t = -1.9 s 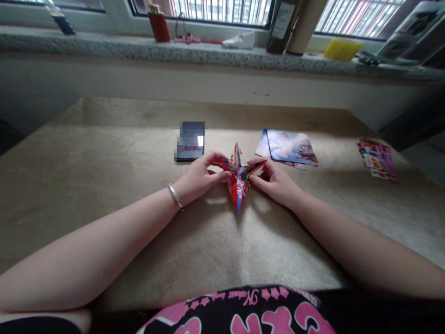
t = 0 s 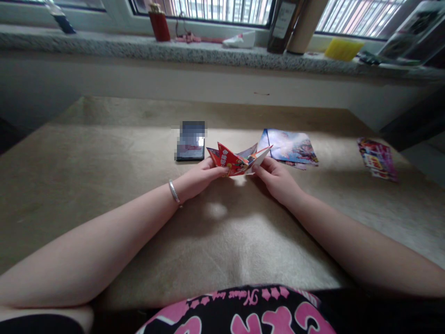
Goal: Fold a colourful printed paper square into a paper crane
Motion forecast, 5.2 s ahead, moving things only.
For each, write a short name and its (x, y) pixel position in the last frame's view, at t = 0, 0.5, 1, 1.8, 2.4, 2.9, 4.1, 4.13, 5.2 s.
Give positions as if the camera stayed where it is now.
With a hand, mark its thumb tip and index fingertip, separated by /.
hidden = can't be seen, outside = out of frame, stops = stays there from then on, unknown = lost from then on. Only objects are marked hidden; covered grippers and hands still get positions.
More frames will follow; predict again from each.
left hand: (232, 170)/(234, 164) (228, 165)/(231, 157) (231, 165)/(233, 164) (235, 173)/(236, 169) (233, 182)/(239, 172) (237, 183)/(240, 171) (235, 173)/(240, 171) (234, 171)/(238, 169) (237, 167)/(233, 164)
right hand: (251, 165)/(247, 162) (250, 167)/(254, 160) (248, 166)/(249, 164) (244, 170)/(241, 170) (237, 182)/(241, 174) (238, 183)/(239, 171) (241, 170)/(242, 171) (240, 171)/(241, 171) (243, 165)/(246, 164)

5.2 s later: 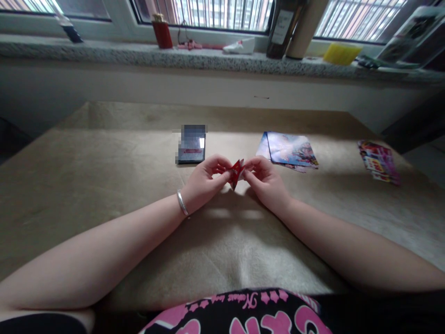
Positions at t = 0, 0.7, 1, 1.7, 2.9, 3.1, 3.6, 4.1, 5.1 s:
left hand: (235, 174)/(231, 170) (234, 177)/(233, 175) (235, 176)/(233, 174) (240, 179)/(235, 178) (237, 174)/(228, 168) (239, 173)/(235, 169) (232, 178)/(232, 169) (231, 181)/(234, 180) (231, 183)/(234, 184)
right hand: (241, 171)/(244, 170) (240, 176)/(241, 176) (241, 178)/(242, 176) (240, 180)/(241, 180) (236, 175)/(240, 170) (236, 174)/(241, 169) (237, 177)/(239, 162) (232, 187)/(235, 177) (241, 186)/(238, 176)

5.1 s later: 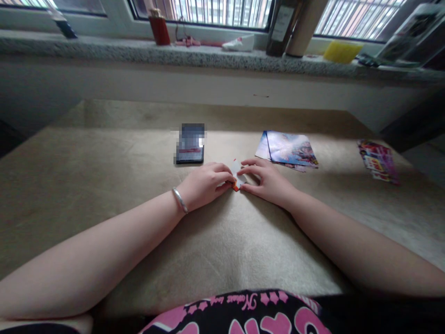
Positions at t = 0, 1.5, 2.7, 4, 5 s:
left hand: (231, 183)/(234, 184) (222, 191)/(237, 183) (224, 193)/(237, 177) (231, 192)/(243, 187) (227, 186)/(235, 186)

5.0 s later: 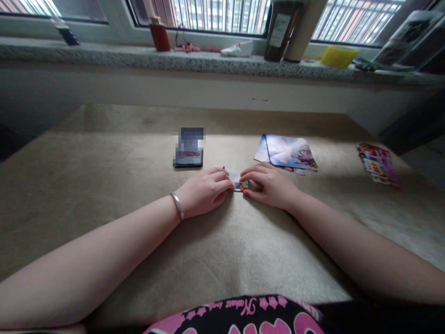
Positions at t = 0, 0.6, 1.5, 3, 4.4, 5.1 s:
left hand: (226, 190)/(234, 190) (228, 186)/(227, 188) (222, 183)/(223, 184) (225, 183)/(222, 184) (218, 183)/(216, 185) (226, 188)/(224, 183)

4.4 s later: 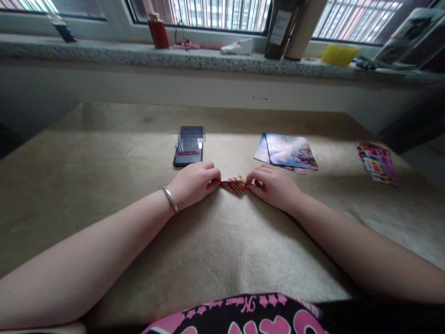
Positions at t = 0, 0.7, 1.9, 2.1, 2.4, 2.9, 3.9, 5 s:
left hand: (217, 182)/(216, 184) (226, 187)/(224, 182) (222, 179)/(225, 180) (223, 180)/(223, 182) (219, 182)/(221, 185) (215, 183)/(218, 184) (226, 195)/(234, 184) (226, 198)/(242, 189)
right hand: (248, 185)/(248, 186) (248, 188)/(244, 183) (245, 181)/(238, 183) (245, 181)/(238, 184) (247, 184)/(237, 186) (250, 184)/(238, 186) (247, 188)/(241, 188) (241, 182)/(237, 173)

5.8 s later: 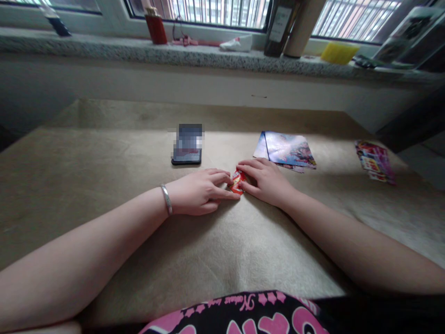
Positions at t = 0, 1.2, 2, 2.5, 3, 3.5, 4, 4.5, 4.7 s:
red printed origami paper: (238, 182) (238, 181) (238, 182) (238, 181) (238, 181) (237, 176) stops
left hand: (218, 201)/(242, 200) (216, 197)/(233, 190) (220, 194)/(232, 190) (217, 202)/(237, 196) (220, 196)/(236, 192) (224, 187)/(233, 186) (232, 179)/(228, 171) (230, 178)/(231, 167) (230, 179)/(232, 165)
right hand: (240, 182)/(236, 169) (242, 184)/(234, 175) (251, 189)/(250, 192) (246, 199)/(237, 200) (246, 204)/(239, 208) (244, 181)/(243, 173) (241, 179)/(240, 167) (240, 178)/(239, 168) (240, 179)/(240, 175)

